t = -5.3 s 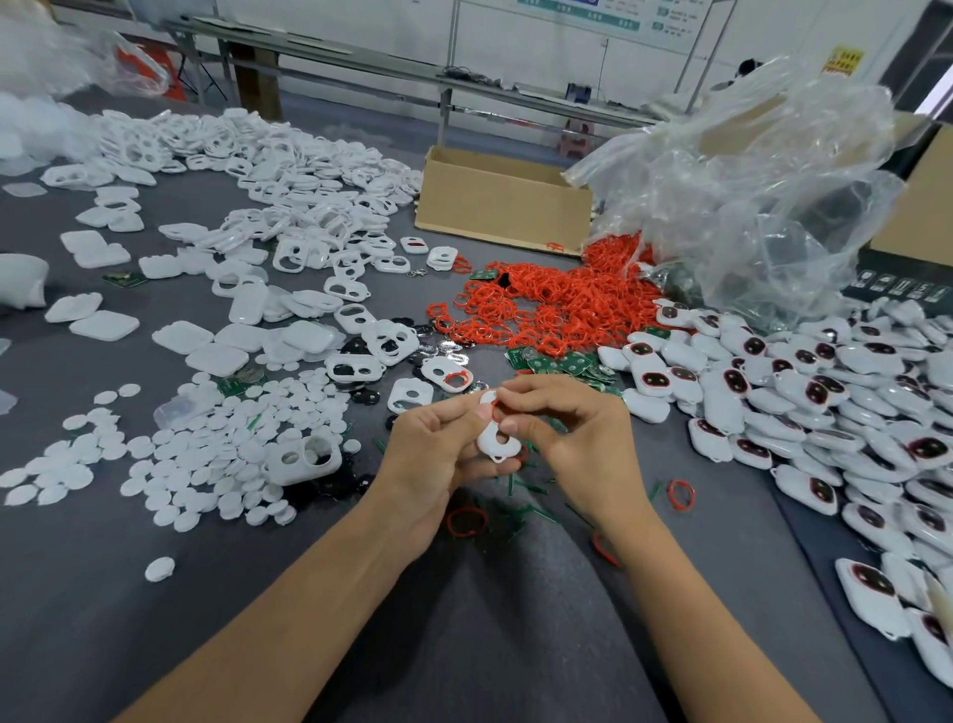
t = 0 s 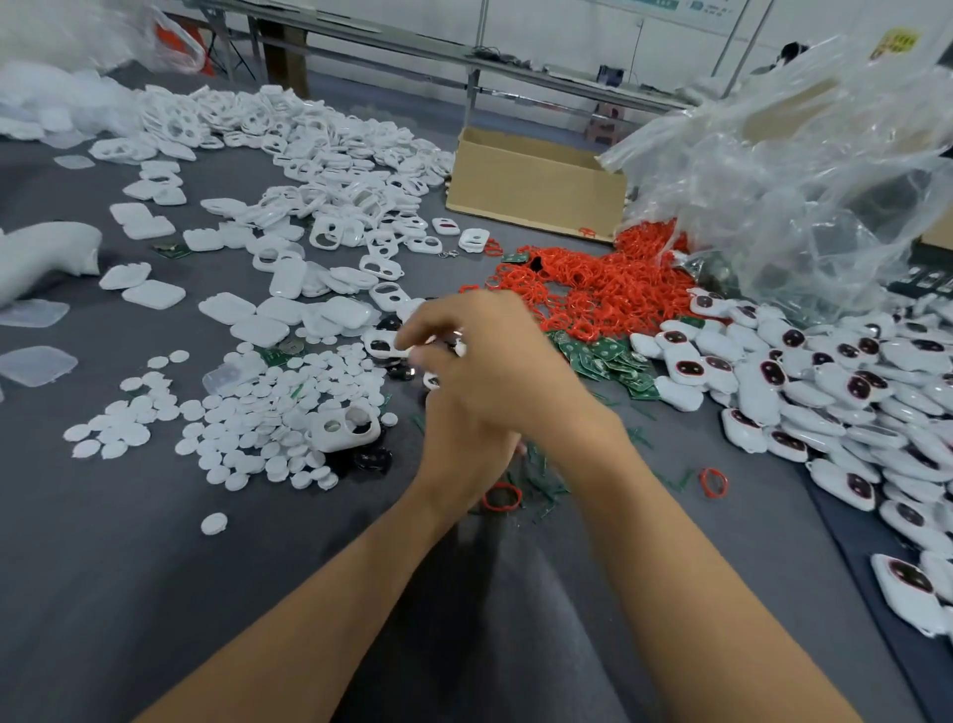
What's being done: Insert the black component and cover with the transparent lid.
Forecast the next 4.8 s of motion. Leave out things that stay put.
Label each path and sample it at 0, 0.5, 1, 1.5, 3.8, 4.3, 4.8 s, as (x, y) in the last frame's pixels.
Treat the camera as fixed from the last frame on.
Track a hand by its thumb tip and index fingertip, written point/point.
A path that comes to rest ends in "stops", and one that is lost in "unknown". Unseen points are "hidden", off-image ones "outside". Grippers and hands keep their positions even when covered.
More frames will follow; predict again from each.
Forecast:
small white round button: hidden hidden (491, 357) (530, 390) hidden (529, 397) hidden
transparent lid: hidden hidden hidden hidden (354, 282) (540, 344) (543, 379)
right hand: (421, 347)/(393, 343) (387, 377)/(379, 361) (499, 373)/(493, 352) (534, 400)/(528, 381) (382, 285)/(381, 293) (536, 365)/(537, 353) (550, 375)/(553, 358)

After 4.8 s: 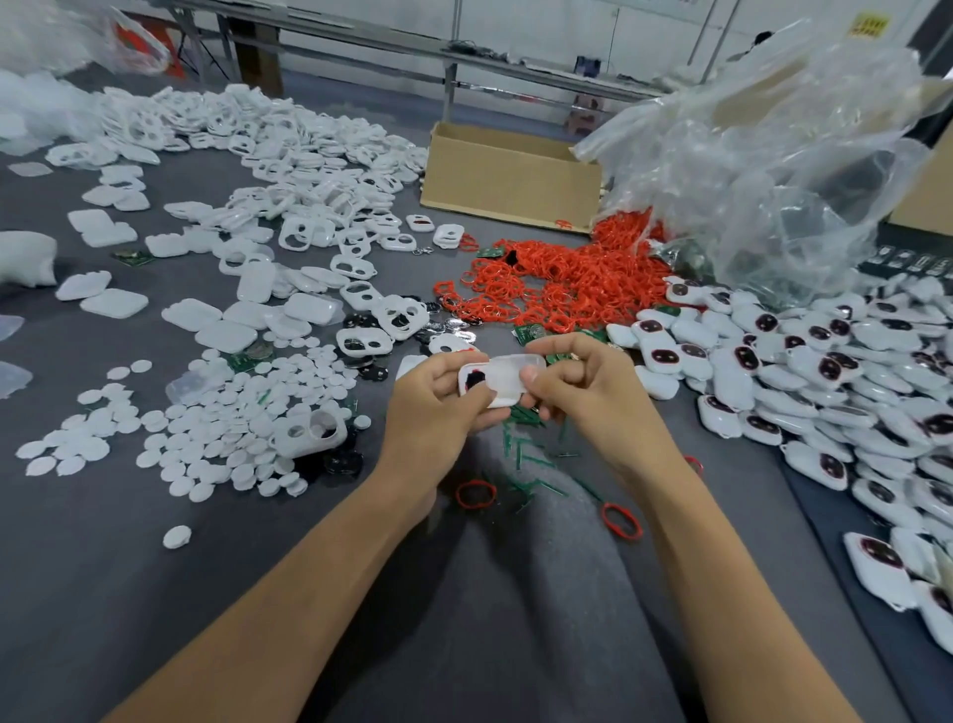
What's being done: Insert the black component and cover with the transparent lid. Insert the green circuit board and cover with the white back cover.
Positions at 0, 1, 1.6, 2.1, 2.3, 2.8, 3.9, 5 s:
transparent lid: (515, 374) (499, 383) (498, 382) (482, 374) (484, 375) (493, 379) (490, 380) (477, 371)
green circuit board: hidden hidden hidden hidden hidden hidden (555, 380) (525, 428)
left hand: (489, 394)/(488, 361) (520, 417)/(511, 364) (516, 414)/(511, 366) (502, 393)/(489, 357) (502, 396)/(485, 357) (504, 397)/(497, 360) (503, 402)/(493, 360) (493, 391)/(480, 355)
right hand: (522, 370)/(524, 352) (527, 368)/(521, 364) (518, 368)/(519, 372) (506, 364)/(501, 364) (585, 352)/(569, 329) (536, 337)/(555, 340) (562, 381)/(562, 365) (527, 442)/(545, 435)

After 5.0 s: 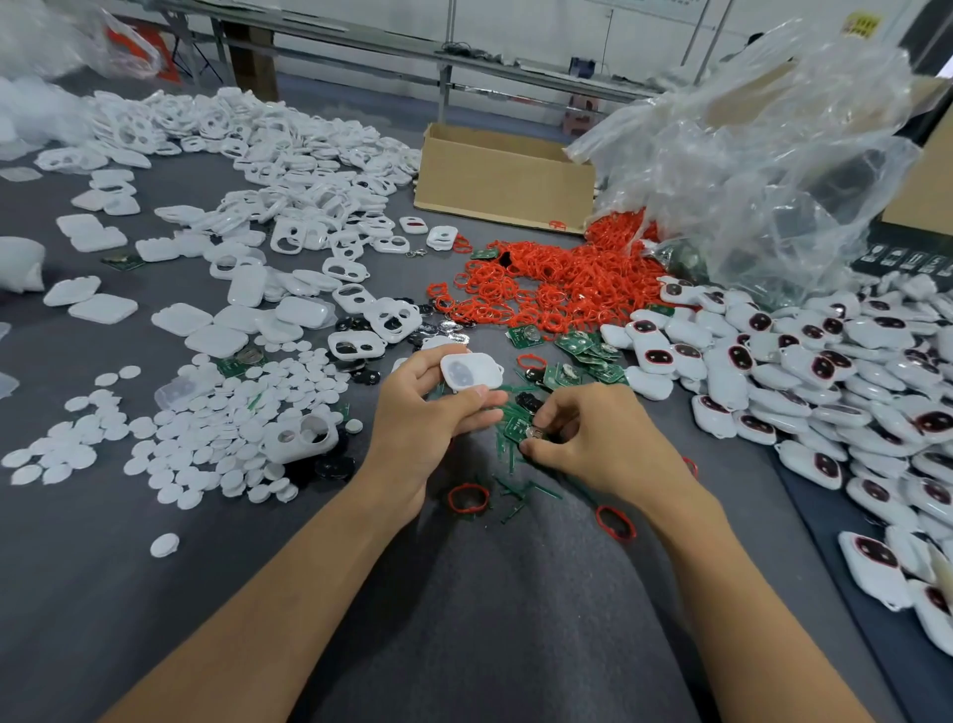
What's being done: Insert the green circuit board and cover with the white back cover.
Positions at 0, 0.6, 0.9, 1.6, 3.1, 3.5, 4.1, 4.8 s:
white plastic casing: (472, 373) (504, 397) (513, 406) (509, 403) (508, 421) (506, 414) (501, 405) (494, 395)
transparent lid: (469, 373) (491, 396) hidden hidden hidden hidden hidden hidden
green circuit board: (518, 429) (513, 396) (511, 407) (511, 403) (510, 421) (507, 414) (503, 404) (494, 395)
white back cover: hidden hidden hidden hidden hidden (285, 307) (391, 257) (536, 387)
left hand: (485, 393)/(472, 357) (515, 429)/(512, 380) (518, 436)/(520, 389) (518, 435)/(523, 390) (492, 406)/(509, 401) unknown
right hand: (521, 444)/(538, 436) (522, 419)/(521, 385) (519, 430)/(518, 396) (524, 415)/(525, 394) (430, 335)/(413, 331) (300, 309)/(285, 284) (373, 251)/(384, 232) (545, 368)/(544, 361)

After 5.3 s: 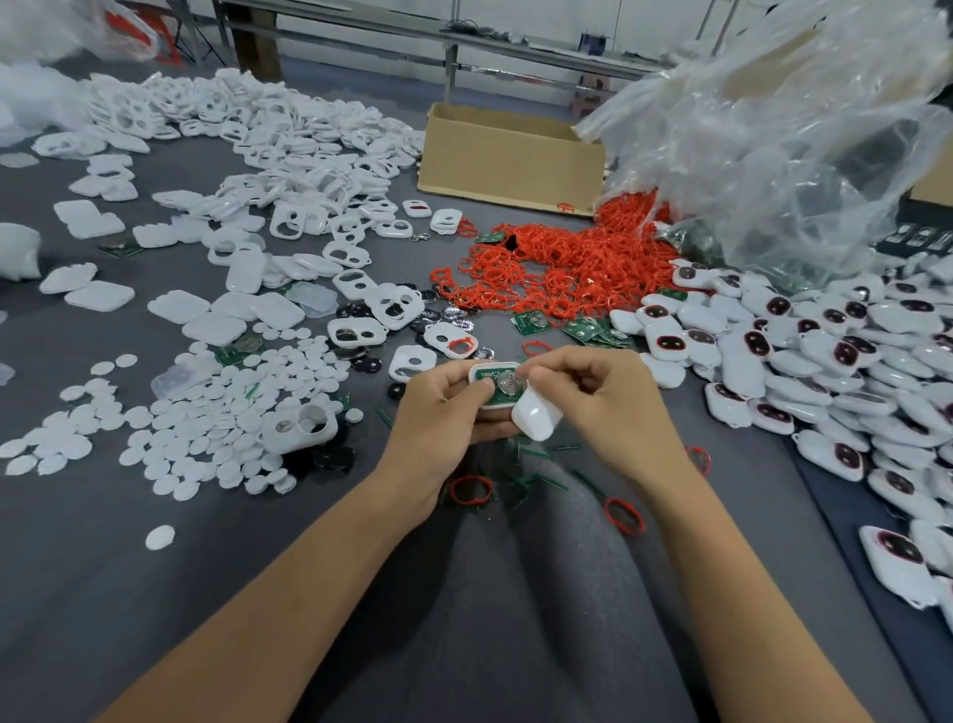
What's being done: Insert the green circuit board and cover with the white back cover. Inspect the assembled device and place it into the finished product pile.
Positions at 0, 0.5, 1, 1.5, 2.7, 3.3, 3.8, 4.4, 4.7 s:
white back cover: (538, 411) (546, 425) (545, 425) (545, 426) (535, 374) (563, 372) (540, 382) (505, 387) (505, 386)
left hand: (485, 383)/(513, 370) (491, 385)/(517, 372) (493, 385)/(513, 372) (494, 384)/(514, 374) (491, 362)/(520, 378) (507, 393)/(516, 379) (518, 408)/(523, 379) (509, 386)/(527, 377) (496, 374)/(523, 369)
right hand: (534, 374)/(518, 382) (521, 393)/(515, 376) (516, 393)/(511, 375) (519, 394)/(512, 375) (543, 348)/(525, 354) (570, 345)/(551, 358) (551, 350)/(534, 362) (516, 358)/(510, 361) (512, 364)/(499, 379)

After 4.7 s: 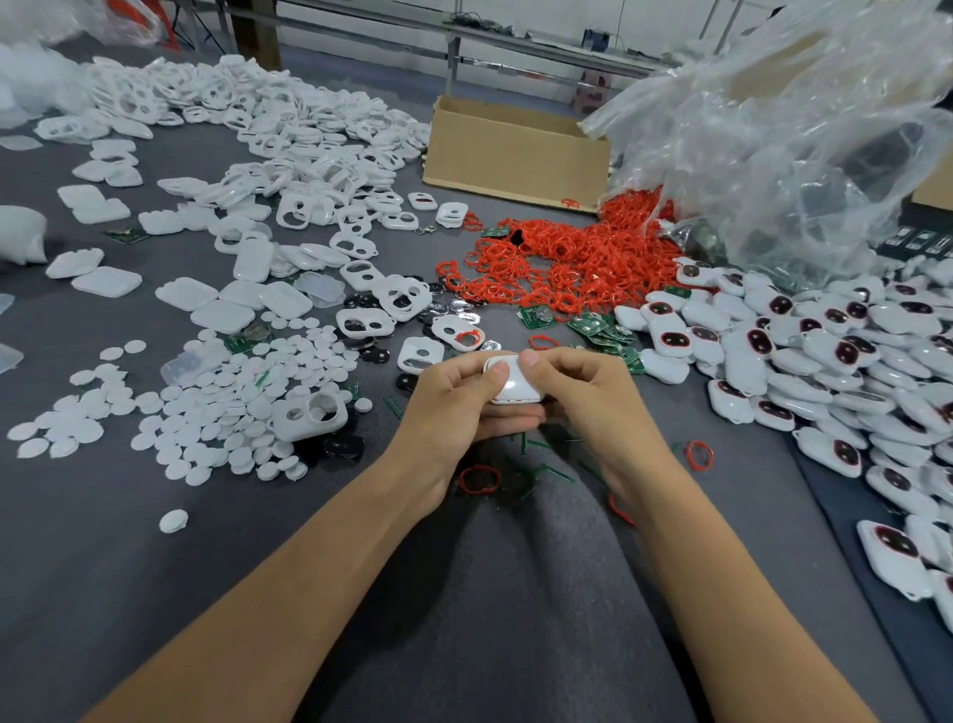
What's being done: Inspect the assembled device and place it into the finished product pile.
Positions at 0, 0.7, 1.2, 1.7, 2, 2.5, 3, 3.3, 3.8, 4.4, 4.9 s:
white plastic casing: (514, 380) (523, 381) (514, 367) (514, 365) (531, 380) (559, 373) hidden hidden hidden hidden hidden
red rubber ring: hidden hidden hidden (509, 354) (531, 370) (563, 359) hidden hidden hidden hidden hidden
black oval insert: hidden hidden hidden (509, 354) (531, 370) (563, 359) hidden hidden hidden hidden hidden
white plastic casing: (402, 295) (402, 295) (402, 295) (402, 295) (402, 295) (402, 295) (402, 295) (402, 295) (402, 295) (397, 290) (484, 307)
left hand: (505, 366)/(532, 362) (510, 363)/(535, 355) (506, 364)/(507, 339) (495, 380)/(504, 332) (510, 390)/(530, 346) (500, 385)/(507, 343) (491, 380)/(503, 356) (477, 381)/(501, 363) (467, 343)/(469, 326) (463, 387)/(485, 376) (471, 365)/(490, 354)
right hand: (521, 357)/(508, 371) (527, 368)/(535, 378) (514, 376)/(517, 359) (521, 384)/(532, 344) (532, 400)/(519, 367) (561, 387)/(544, 366) (657, 323)/(643, 312) (419, 298)/(388, 261) (438, 289)/(428, 256) (414, 308)/(426, 274) (508, 298)/(468, 291)

